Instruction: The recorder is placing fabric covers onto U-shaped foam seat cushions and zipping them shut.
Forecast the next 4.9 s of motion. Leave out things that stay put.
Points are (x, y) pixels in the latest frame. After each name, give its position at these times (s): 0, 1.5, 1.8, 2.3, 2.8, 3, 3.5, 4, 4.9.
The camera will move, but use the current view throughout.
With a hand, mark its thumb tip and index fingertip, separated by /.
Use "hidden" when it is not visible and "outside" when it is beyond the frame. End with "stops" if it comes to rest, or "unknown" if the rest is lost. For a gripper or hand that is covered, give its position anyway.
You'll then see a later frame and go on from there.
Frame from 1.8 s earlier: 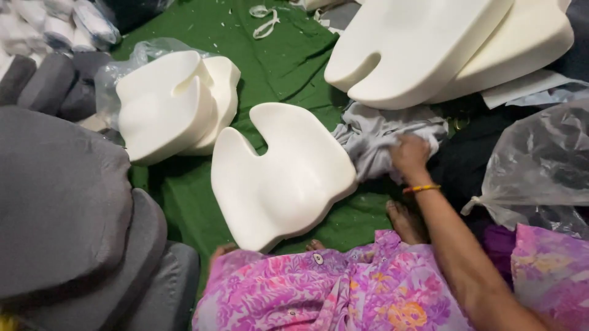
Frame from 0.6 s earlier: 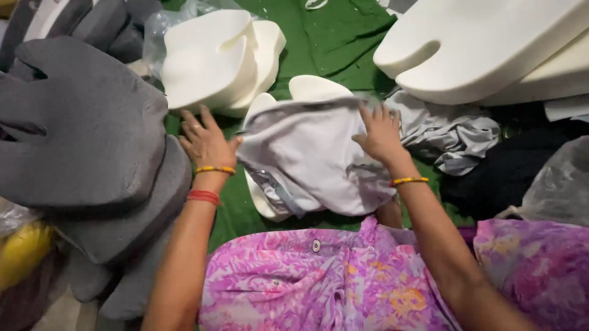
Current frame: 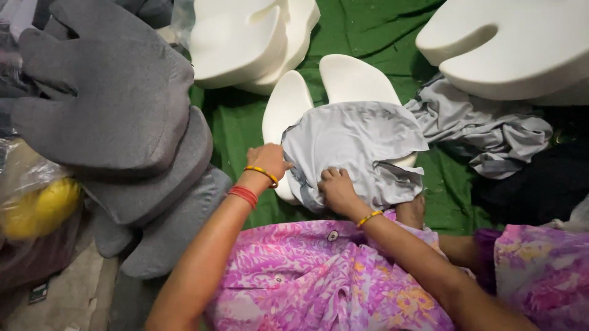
grey fabric cushion cover: (354, 154) (363, 170) (364, 170) (369, 177) (372, 176) (370, 162) (358, 177) (429, 163) (354, 160)
left hand: (292, 165)/(278, 156) (315, 135)/(314, 143) (321, 133)/(323, 133) (332, 141)/(323, 144) (329, 140)/(325, 143) (304, 141)/(299, 142) (312, 126)/(309, 126) (378, 254)/(380, 222) (269, 149)/(258, 163)
right hand: (321, 194)/(319, 188) (317, 169)/(315, 160) (329, 151)/(325, 148) (341, 142)/(339, 138) (342, 144)/(341, 133) (409, 125)/(406, 111) (348, 147)/(346, 141) (400, 134)/(389, 127) (535, 103)/(525, 80)

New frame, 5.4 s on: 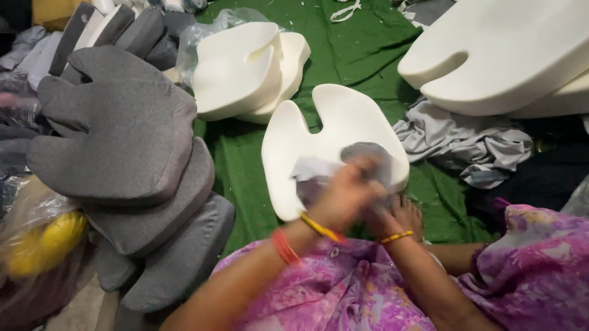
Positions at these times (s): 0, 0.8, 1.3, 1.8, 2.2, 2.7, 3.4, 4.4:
grey fabric cushion cover: (345, 179) (326, 160) (309, 156) (342, 128) (345, 127) (335, 184) (301, 211) (359, 193)
left hand: (372, 191)/(378, 172) (239, 125)/(241, 129) (273, 121)/(271, 116) (264, 148)/(268, 125) (259, 171)/(249, 151) (258, 155)/(264, 153) (282, 175)/(294, 172) (296, 207)/(292, 198)
right hand: (336, 181)/(326, 182) (421, 115)/(424, 106) (336, 153)/(355, 110) (398, 43)/(398, 25) (448, 43)/(429, 34) (388, 63)/(383, 43) (320, 191)/(299, 176) (369, 118)/(364, 114)

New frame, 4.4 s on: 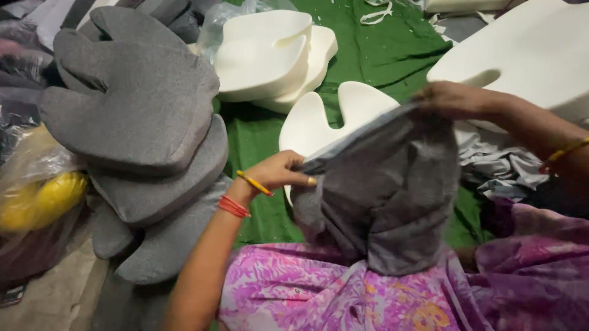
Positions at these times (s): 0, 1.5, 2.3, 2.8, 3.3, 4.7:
white U-shaped foam seat cushion: (345, 143) (345, 143) (373, 157) (367, 164) (373, 168) (364, 159)
grey fabric cushion cover: (382, 188) (319, 143) (313, 153) (315, 166) (313, 165) (303, 157)
left hand: (314, 195)/(310, 185) (289, 130)/(284, 131) (258, 144)/(267, 142) (238, 174)/(243, 175) (247, 186)/(254, 184) (268, 132)/(267, 127)
right hand: (404, 113)/(397, 109) (322, 104)/(318, 100) (306, 89)/(294, 81) (296, 110)/(292, 105) (317, 127)/(308, 119) (330, 138)/(339, 124)

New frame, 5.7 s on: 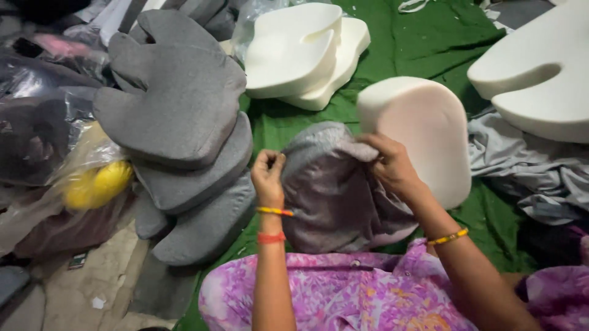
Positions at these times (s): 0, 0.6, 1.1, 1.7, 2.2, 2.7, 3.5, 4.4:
white U-shaped foam seat cushion: (391, 175) (394, 169) (397, 171) (404, 177) (409, 180) (392, 179) (383, 168) (373, 169)
grey fabric cushion cover: (333, 188) (343, 186) (337, 191) (346, 197) (352, 209) (327, 201) (322, 179) (299, 175)
left hand: (283, 157)/(282, 161) (284, 205)/(280, 198) (286, 226)/(281, 218) (301, 171)/(302, 163) (311, 182)/(306, 190) (264, 184)/(272, 188) (307, 177)/(271, 161) (358, 194)/(345, 181)
right hand: (367, 157)/(365, 128) (362, 187)/(351, 178) (357, 191)/(349, 149) (374, 147)/(353, 148) (351, 144)/(348, 154) (346, 157)/(334, 154) (365, 156)/(371, 146) (332, 173)/(332, 177)

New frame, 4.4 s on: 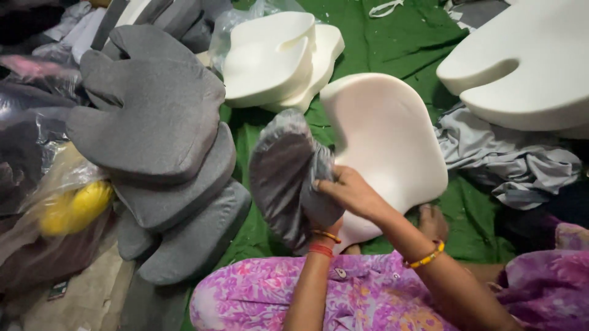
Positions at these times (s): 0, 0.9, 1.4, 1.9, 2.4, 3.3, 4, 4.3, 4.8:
white U-shaped foam seat cushion: (364, 170) (369, 170) (352, 176) (367, 191) (342, 199) (359, 198) (358, 218) (362, 227) (359, 224)
grey fabric cushion cover: (290, 179) (283, 163) (311, 87) (341, 94) (336, 110) (318, 109) (336, 145) (348, 156) (343, 156)
left hand: (351, 196)/(337, 183) (304, 147)/(306, 150) (289, 104)/(294, 101) (329, 139)/(336, 138) (319, 107)/(329, 97) (339, 130)/(325, 114) (306, 181)/(302, 180) (326, 196)/(312, 197) (320, 186)/(310, 193)
right hand: (323, 177)/(323, 181) (407, 121)/(417, 92) (368, 220)/(394, 177) (383, 157)/(388, 147) (352, 141)/(347, 142) (330, 113)/(340, 126) (348, 213)/(374, 192) (371, 233)/(402, 216) (358, 253)/(382, 219)

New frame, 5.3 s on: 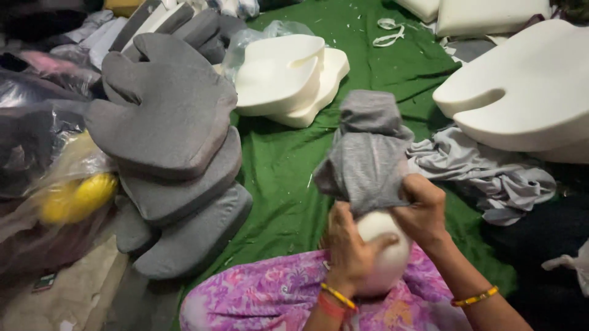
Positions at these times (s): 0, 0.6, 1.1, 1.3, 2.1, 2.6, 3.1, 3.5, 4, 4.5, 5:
white U-shaped foam seat cushion: (370, 211) (334, 208) (350, 192) (338, 195) (331, 192) (339, 188) (338, 197) (333, 208) (341, 206) (333, 201) (338, 187)
grey fabric cushion cover: (366, 154) (321, 163) (347, 165) (331, 177) (329, 190) (339, 188) (338, 197) (333, 208) (341, 206) (333, 201) (338, 187)
left hand: (398, 239)/(359, 208) (315, 214)/(312, 210) (353, 264)/(339, 256) (326, 201)/(301, 197) (358, 261)/(345, 268) (369, 288)/(361, 291) (351, 300)/(344, 297) (286, 202)/(301, 205) (310, 199)/(298, 207) (365, 257)/(346, 255) (370, 267)/(346, 252)
right hand: (394, 197)/(409, 197) (340, 243)/(360, 229) (379, 231)/(383, 224) (371, 259)/(378, 247) (383, 256)/(392, 259) (349, 171)/(344, 143) (358, 166)/(335, 169) (363, 215)/(333, 191) (370, 233)/(328, 205) (351, 198)/(329, 200) (365, 172)/(350, 170)

